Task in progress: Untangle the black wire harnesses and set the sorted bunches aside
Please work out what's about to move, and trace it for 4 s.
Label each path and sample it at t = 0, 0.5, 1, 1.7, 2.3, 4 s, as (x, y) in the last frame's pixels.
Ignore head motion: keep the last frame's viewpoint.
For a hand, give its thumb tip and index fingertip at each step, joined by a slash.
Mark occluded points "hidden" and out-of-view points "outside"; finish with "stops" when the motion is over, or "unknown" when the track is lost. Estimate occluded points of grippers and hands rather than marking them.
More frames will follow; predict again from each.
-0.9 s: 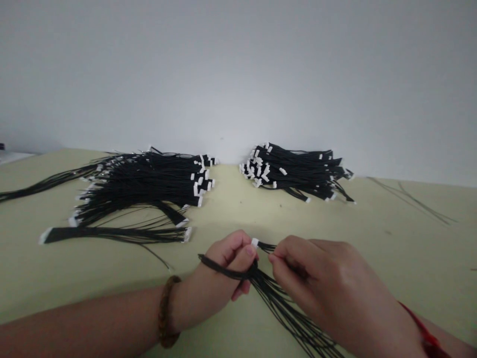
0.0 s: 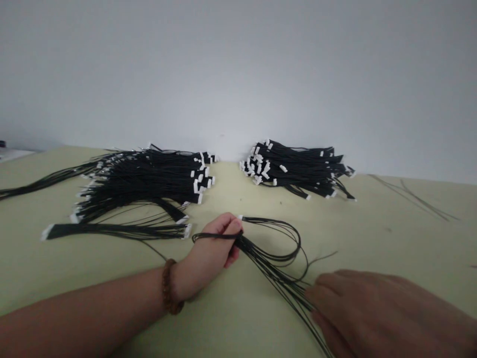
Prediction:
black wire harness with white connectors: (250, 249) (254, 254) (252, 258) (249, 260) (250, 260) (253, 256)
left hand: (244, 221)/(240, 235) (249, 226)/(246, 245) (249, 226)/(246, 245) (250, 226)/(248, 242) (251, 227)/(247, 243) (252, 226)/(251, 241)

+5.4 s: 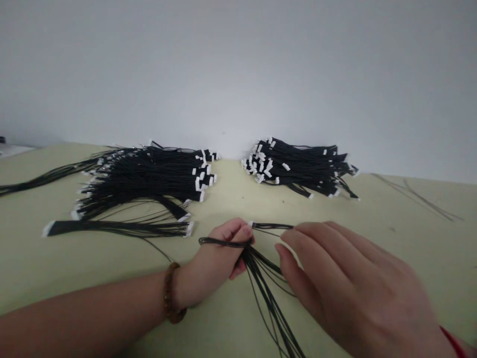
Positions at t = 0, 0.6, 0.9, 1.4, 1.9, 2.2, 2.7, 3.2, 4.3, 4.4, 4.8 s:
right hand: (283, 260)/(283, 262) (278, 265)/(265, 270) (335, 202)/(323, 214) (285, 252)/(304, 272) (289, 258)/(305, 278) (289, 257)/(309, 279) (284, 242)/(288, 251) (296, 292)/(294, 313) unknown

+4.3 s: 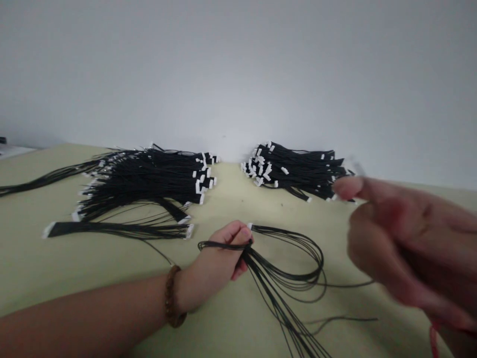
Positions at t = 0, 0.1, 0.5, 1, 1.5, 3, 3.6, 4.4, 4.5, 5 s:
left hand: (254, 227)/(251, 244) (254, 227)/(251, 243) (254, 232)/(252, 249) (255, 235)/(253, 254) (254, 228)/(249, 247) stops

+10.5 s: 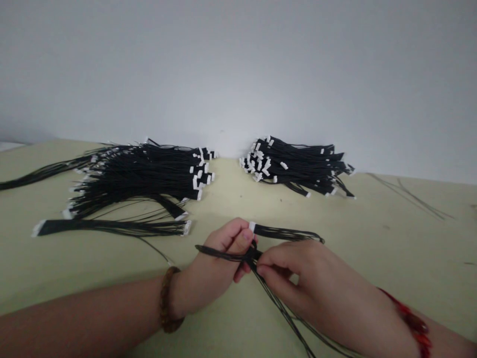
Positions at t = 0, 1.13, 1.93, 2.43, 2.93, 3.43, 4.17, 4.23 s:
right hand: (268, 266)/(269, 286) (328, 208)/(319, 226) (291, 251)/(295, 268) (287, 256)/(293, 275) (286, 283)/(296, 304) (267, 267)/(276, 291) (331, 220)/(323, 230) (359, 179)/(348, 194)

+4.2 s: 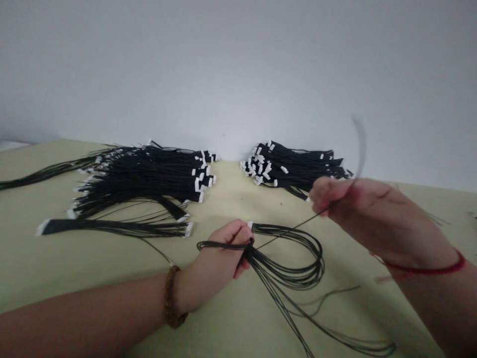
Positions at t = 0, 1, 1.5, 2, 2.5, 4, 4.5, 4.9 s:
black wire harness with white connectors: (255, 257) (257, 262) (260, 267) (256, 259) (254, 262) (253, 256) stops
left hand: (255, 227)/(251, 246) (254, 231)/(253, 248) (258, 236)/(256, 255) (254, 228)/(251, 248) (254, 232)/(254, 251) (251, 231)/(249, 251) (250, 230)/(248, 248) (252, 233)/(250, 253)
right hand: (355, 184)/(346, 198) (284, 252)/(297, 268) (279, 249)/(281, 262) unknown

